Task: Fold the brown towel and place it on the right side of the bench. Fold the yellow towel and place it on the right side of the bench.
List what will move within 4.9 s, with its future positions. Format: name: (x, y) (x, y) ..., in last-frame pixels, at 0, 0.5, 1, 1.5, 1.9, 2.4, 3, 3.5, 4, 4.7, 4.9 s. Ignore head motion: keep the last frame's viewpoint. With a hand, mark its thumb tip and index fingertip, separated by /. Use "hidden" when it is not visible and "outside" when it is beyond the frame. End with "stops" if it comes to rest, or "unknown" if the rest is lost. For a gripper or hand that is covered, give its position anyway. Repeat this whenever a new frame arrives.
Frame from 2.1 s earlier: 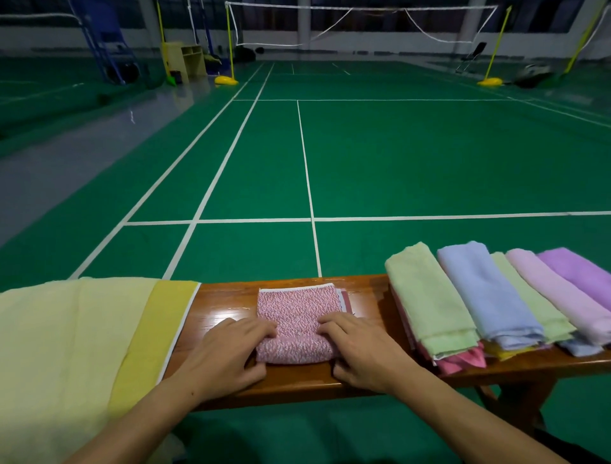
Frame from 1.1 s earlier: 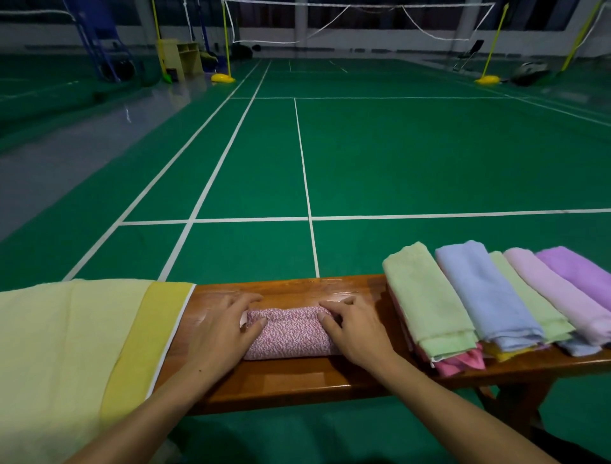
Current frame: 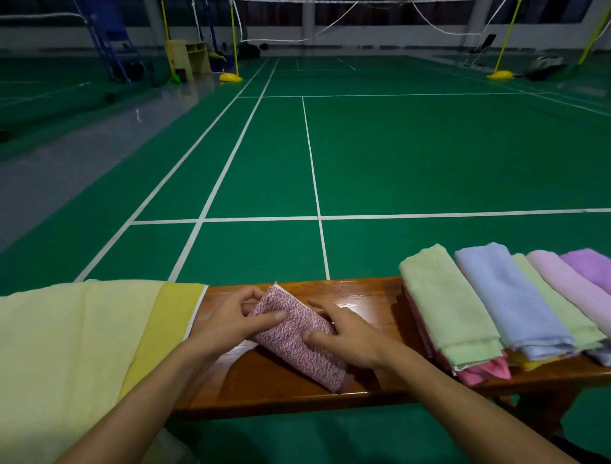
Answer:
pink-brown speckled towel: (298, 337) (293, 324) (386, 295) (560, 254) (529, 272) (555, 282) stops
pale yellow towel: (67, 362) (67, 362) (67, 362) (67, 362) (67, 362) (67, 362) (67, 362) outside (124, 379) (299, 358) (297, 365)
left hand: (287, 316)/(275, 308) (271, 288)/(263, 289) (360, 262)/(342, 249) (565, 239)/(527, 198) (540, 300)/(513, 274) (495, 264)/(488, 254) (119, 363)/(120, 350) (71, 360)/(60, 374) (151, 313)/(151, 306) (252, 332)/(242, 312) (243, 336)/(244, 321)
right hand: (300, 336)/(305, 298) (313, 330)/(300, 277) (415, 304)/(403, 277) (589, 268)/(579, 248) (559, 286)/(537, 275) (559, 268)/(547, 252) (213, 342)/(209, 336) (107, 350)/(116, 364) (215, 274)/(209, 270) (359, 318)/(366, 291) (362, 320)/(354, 308)

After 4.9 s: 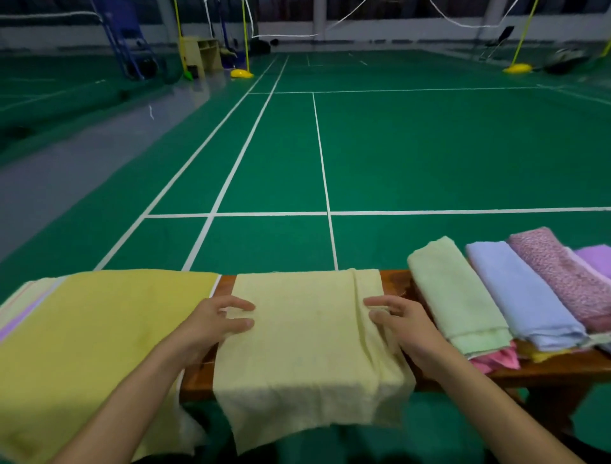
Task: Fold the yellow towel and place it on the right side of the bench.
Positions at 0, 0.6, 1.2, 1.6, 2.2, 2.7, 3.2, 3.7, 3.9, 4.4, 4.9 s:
pale yellow towel: (307, 349) (301, 344) (307, 317) (306, 283) (326, 354) (295, 331) (298, 332) (312, 339) (312, 340) (304, 331) (296, 342)
left hand: (255, 323)/(256, 308) (220, 260)/(219, 240) (212, 217)/(208, 211) (201, 189)/(193, 191) (198, 204)/(208, 222) (217, 242)/(216, 253) (250, 277)/(250, 260) (302, 315)/(308, 309) (313, 317)/(317, 306) (342, 340)/(350, 335) (322, 317)/(320, 313)
right hand: (371, 310)/(364, 298) (398, 271)/(397, 249) (406, 233)/(417, 214) (422, 201)/(428, 197) (435, 212)/(436, 223) (375, 250)/(380, 253) (380, 290)/(381, 275) (374, 332)/(394, 317) (378, 348)/(380, 317) (346, 343)/(348, 304) (349, 365)/(361, 366)

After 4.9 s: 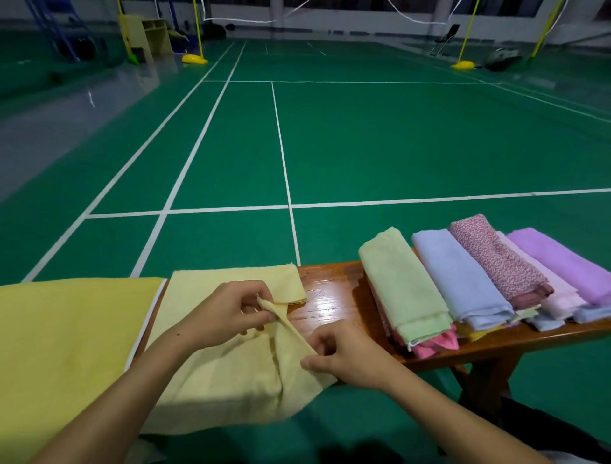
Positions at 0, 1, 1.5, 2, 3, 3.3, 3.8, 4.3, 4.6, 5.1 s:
pale yellow towel: (234, 349) (215, 349) (227, 349) (256, 259) (275, 325) (277, 338) (276, 344) (270, 344) (266, 336) (266, 326)
left hand: (272, 316)/(270, 312) (231, 293)/(223, 291) (241, 285)/(218, 284) (209, 178)/(189, 152) (239, 246)/(225, 250) (248, 266)/(232, 247) (235, 314)/(238, 303) (248, 349)/(249, 314) (243, 347)/(247, 327) (245, 381)/(244, 346)
right hand: (301, 363)/(314, 362) (268, 298)/(270, 298) (288, 278)/(289, 272) (294, 177)/(299, 170) (291, 236)/(303, 231) (299, 252)/(304, 234) (302, 299)/(302, 289) (288, 347)/(294, 333) (289, 348)/(290, 332) (292, 366)/(292, 340)

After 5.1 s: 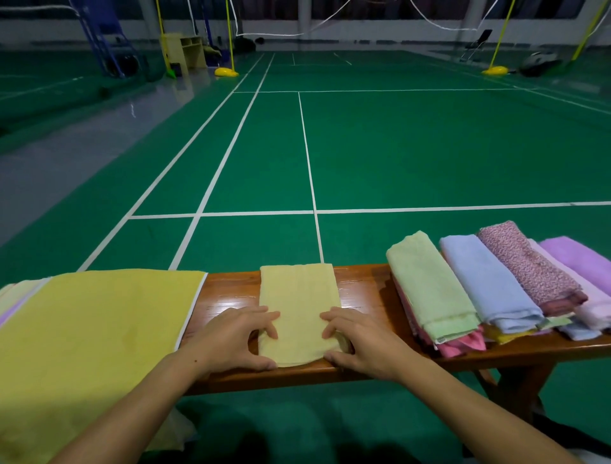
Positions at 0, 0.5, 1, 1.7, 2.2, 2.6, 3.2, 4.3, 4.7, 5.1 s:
pale yellow towel: (300, 318) (300, 309) (308, 339) (299, 322) (296, 320) (294, 322) (299, 321) (300, 302) (299, 321) (295, 321)
left hand: (281, 365)/(279, 335) (275, 344)/(272, 337) (281, 346)/(279, 322) (267, 288)/(264, 290) (268, 285)/(258, 285) (291, 313)/(293, 300) (275, 307)/(280, 293) (270, 315)/(272, 307) (270, 299)/(264, 306) (275, 302)/(276, 290)
right hand: (324, 355)/(322, 332) (329, 343)/(330, 334) (334, 320)/(344, 332) (323, 287)/(319, 296) (329, 284)/(337, 295) (306, 306)/(302, 285) (335, 307)/(330, 292) (327, 322)/(322, 308) (326, 303)/(331, 304) (324, 298)/(324, 277)

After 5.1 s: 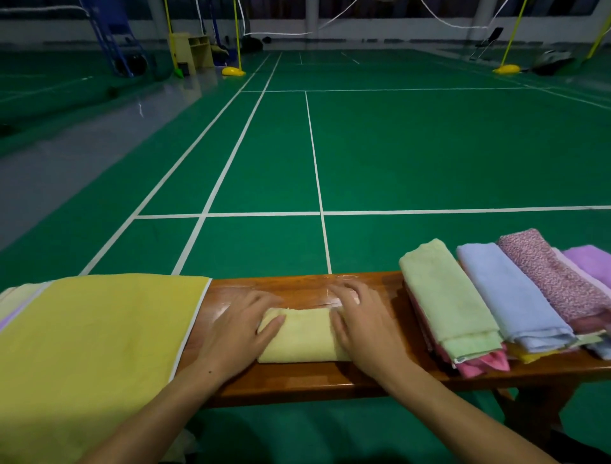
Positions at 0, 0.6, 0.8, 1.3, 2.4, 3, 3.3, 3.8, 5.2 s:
pale yellow towel: (302, 336) (303, 341) (301, 348) (301, 335) (575, 247) (565, 274) (587, 271) stops
bright yellow towel with white trim: (95, 354) (95, 354) (95, 354) (95, 354) (95, 354) (95, 354) (95, 354) (95, 354) (118, 377)
left hand: (281, 314)/(282, 300) (286, 319)/(276, 303) (289, 322)/(273, 322) (295, 303)/(286, 300) (607, 222)/(566, 209) (587, 270)/(573, 252) (533, 241)/(534, 233) (166, 337)/(165, 332) (130, 332)/(123, 330)
right hand: (333, 310)/(333, 287) (322, 331)/(324, 323) (313, 338)/(320, 324) (300, 353)/(311, 308) outside outside (598, 254)/(592, 248) (237, 338)/(239, 334) (229, 285)/(236, 297)

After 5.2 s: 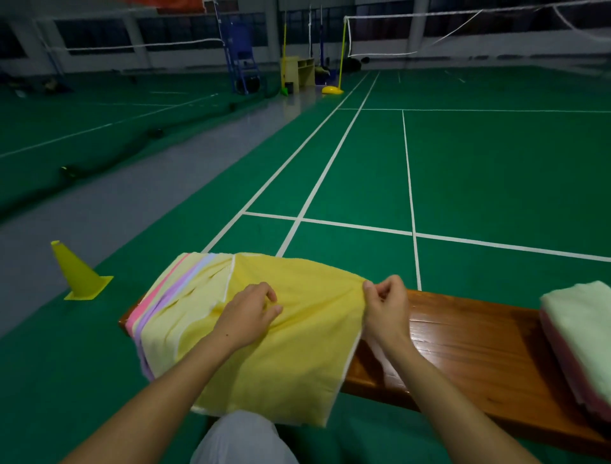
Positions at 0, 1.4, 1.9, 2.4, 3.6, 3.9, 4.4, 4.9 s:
bright yellow towel with white trim: (282, 337) (403, 359) (421, 328) (425, 285) (388, 360) (387, 354) (388, 347) (384, 347)
left hand: (282, 305)/(275, 302) (369, 291)/(366, 278) (378, 243)/(375, 220) (380, 189)/(371, 192) (355, 265)/(345, 262) (364, 280)/(361, 267) (413, 342)/(407, 310) (480, 347)/(497, 328)
right hand: (368, 283)/(376, 295) (526, 315)/(518, 305) (566, 268)/(586, 239) (597, 230)/outside (491, 290)/(492, 276) (500, 313)/(501, 300) (503, 386)/(533, 393) (490, 352)/(491, 350)

